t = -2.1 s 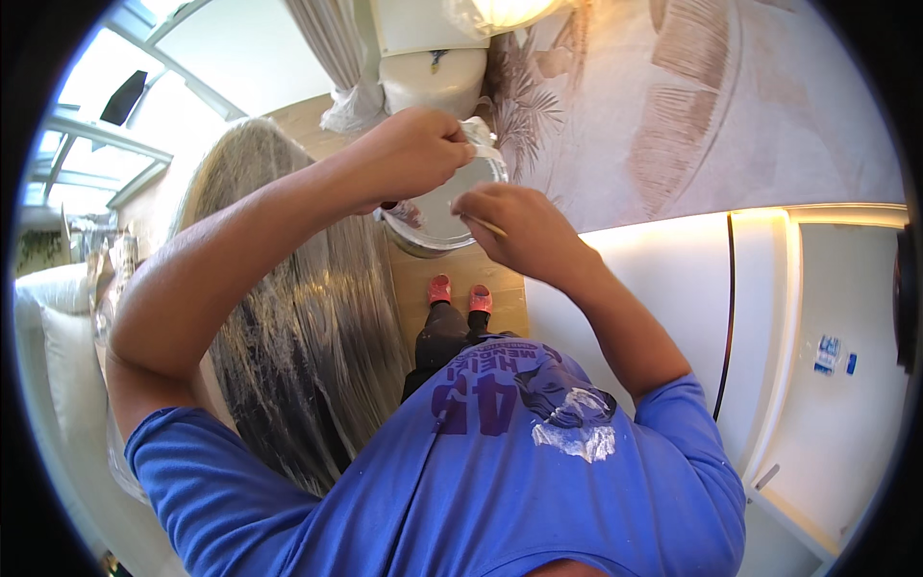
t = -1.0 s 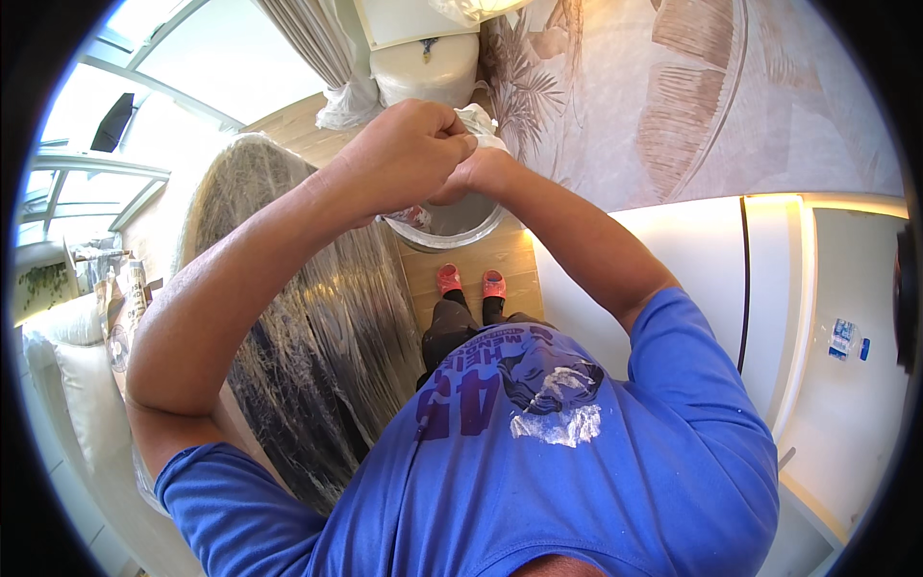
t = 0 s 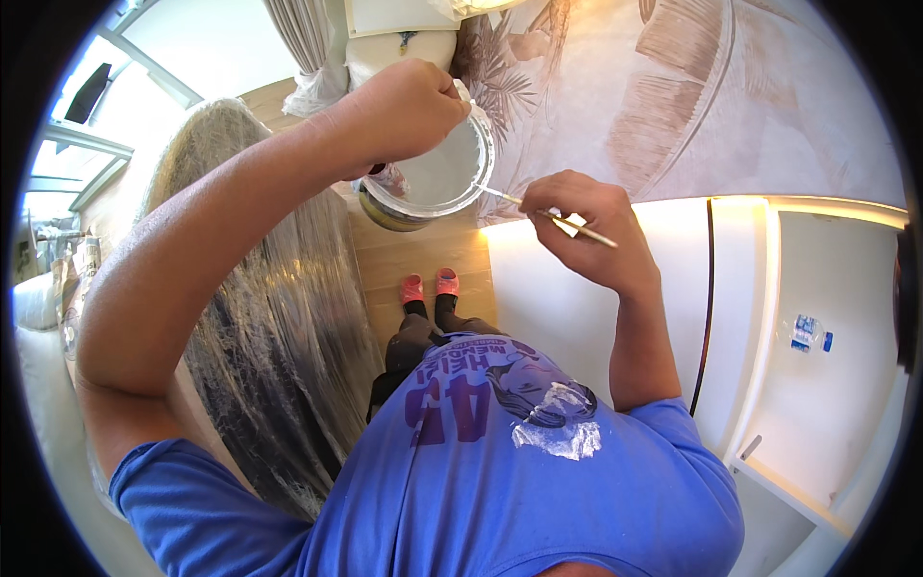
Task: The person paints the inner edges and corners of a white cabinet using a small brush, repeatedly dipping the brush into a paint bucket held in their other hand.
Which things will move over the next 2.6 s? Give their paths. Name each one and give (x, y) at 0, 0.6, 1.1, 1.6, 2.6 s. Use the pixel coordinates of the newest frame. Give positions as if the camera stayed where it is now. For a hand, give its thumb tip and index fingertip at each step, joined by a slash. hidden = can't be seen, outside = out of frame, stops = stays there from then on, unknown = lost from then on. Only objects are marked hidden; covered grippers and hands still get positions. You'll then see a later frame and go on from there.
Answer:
paint bucket with yellow label: (427, 173) (464, 160) (401, 177) (379, 159) (377, 167)
small wooden paintbrush: (548, 215) (581, 254) (810, 288) (811, 244) (802, 226)
large red-handled brush: (388, 179) (401, 170) (327, 192) (322, 182) (326, 199)
left hand: (467, 109)/(447, 128) (480, 83)/(465, 103) (387, 69)/(374, 94) (366, 73)/(354, 92) (363, 110)/(352, 125)
right hand: (539, 217)/(531, 203) (564, 252)/(557, 238) (802, 273)/(801, 265) (799, 239)/(797, 233) (790, 222)/(790, 215)

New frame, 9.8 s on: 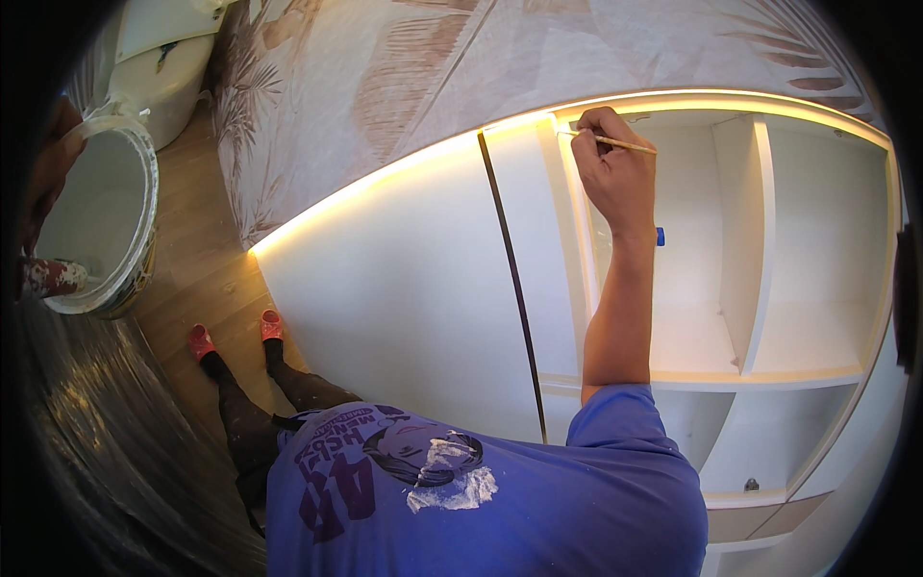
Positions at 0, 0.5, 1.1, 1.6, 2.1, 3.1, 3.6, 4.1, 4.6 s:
paint bucket with yellow label: hidden hidden (82, 275) (102, 302) (93, 291) (86, 281) (123, 222) (90, 246) (105, 234)
small wooden paintbrush: (606, 140) (603, 148) (439, 195) hidden hidden (223, 197) (253, 147) (245, 192) (310, 207)
large red-handled brush: hidden hidden (51, 315) (69, 288) (64, 298) (74, 255) (118, 178) (59, 282) (39, 285)
right hand: (587, 132)/(586, 135) (588, 136)/(585, 138) (425, 185)/(424, 166) (109, 240)/(99, 245) (112, 241)/(96, 230) (224, 208)/(213, 199) (239, 146)/(236, 151) (253, 188)/(239, 179) (280, 221)/(280, 217)

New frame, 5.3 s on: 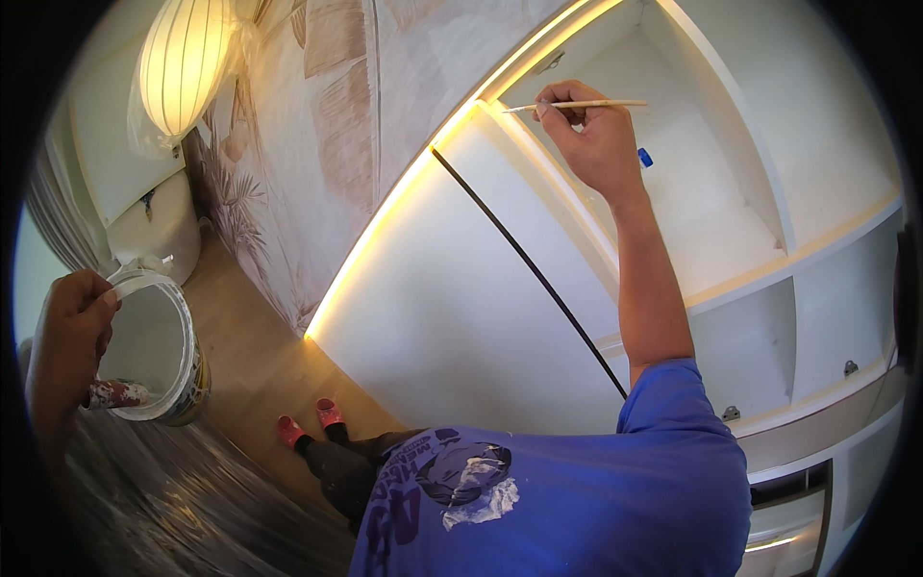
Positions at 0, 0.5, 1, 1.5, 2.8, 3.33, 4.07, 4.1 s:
small wooden paintbrush: (573, 104) (543, 84) (529, 85) (526, 86) (523, 83) stops
right hand: (545, 106)/(543, 106) (518, 93)/(522, 101) (508, 92)/(512, 100) (506, 99)/(511, 102) (498, 96)/(505, 99) stops

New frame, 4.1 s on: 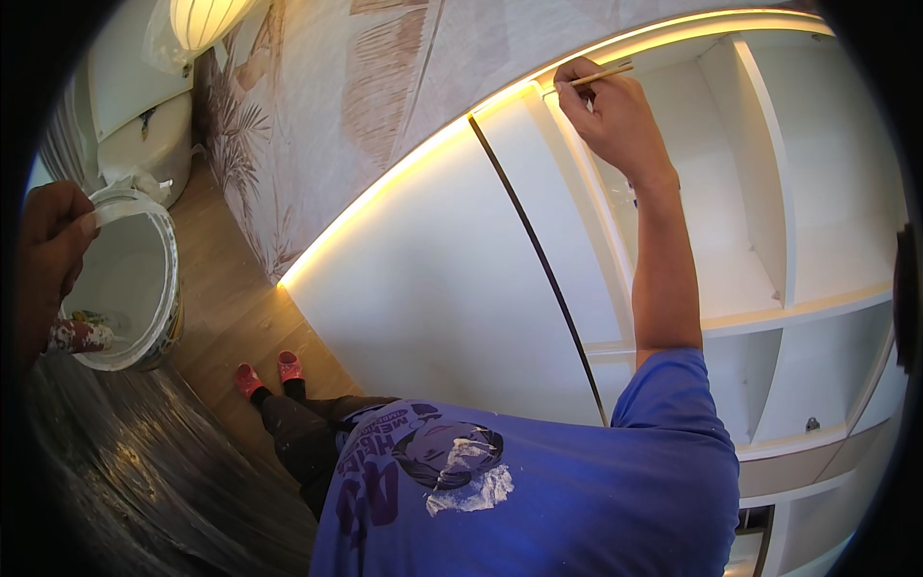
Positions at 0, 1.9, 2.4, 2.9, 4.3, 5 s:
small wooden paintbrush: (587, 81) (588, 94) (588, 87) (590, 88) (583, 80) (595, 100)
right hand: (565, 86)/(570, 93) (571, 101)/(579, 110) (564, 92)/(568, 98) (571, 94)/(574, 98) (561, 85)/(565, 90) (574, 105)/(575, 110)

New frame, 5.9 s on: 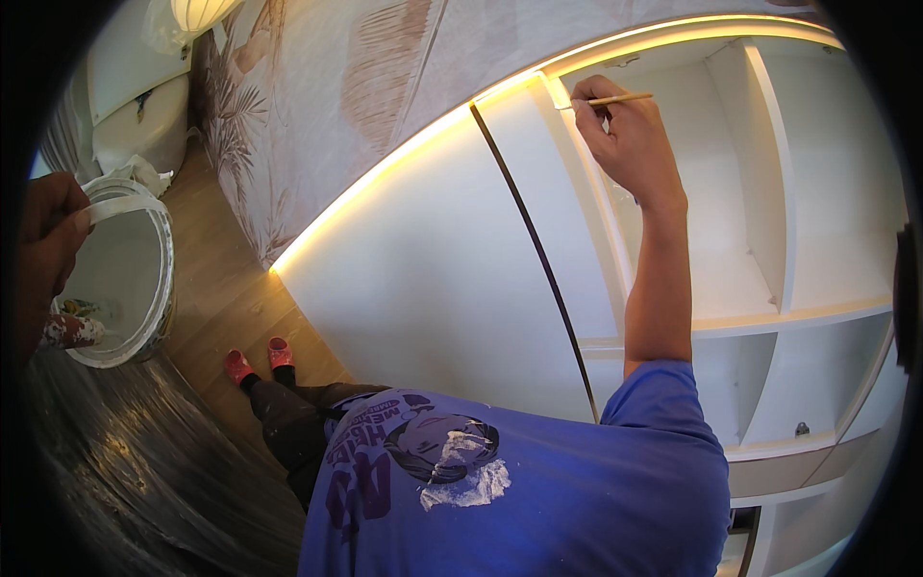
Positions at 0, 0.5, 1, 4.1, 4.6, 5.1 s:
paint bucket with yellow label: (110, 273) (113, 276) (119, 274) (63, 265) (94, 256) (75, 218)
small wooden paintbrush: (604, 100) (638, 139) (580, 168) (367, 386) (365, 274) (308, 262)
right hand: (580, 101)/(584, 109) (620, 120)/(599, 135) (579, 146)/(565, 147) (384, 399)/(378, 396) (362, 276)/(363, 276) (305, 271)/(306, 268)

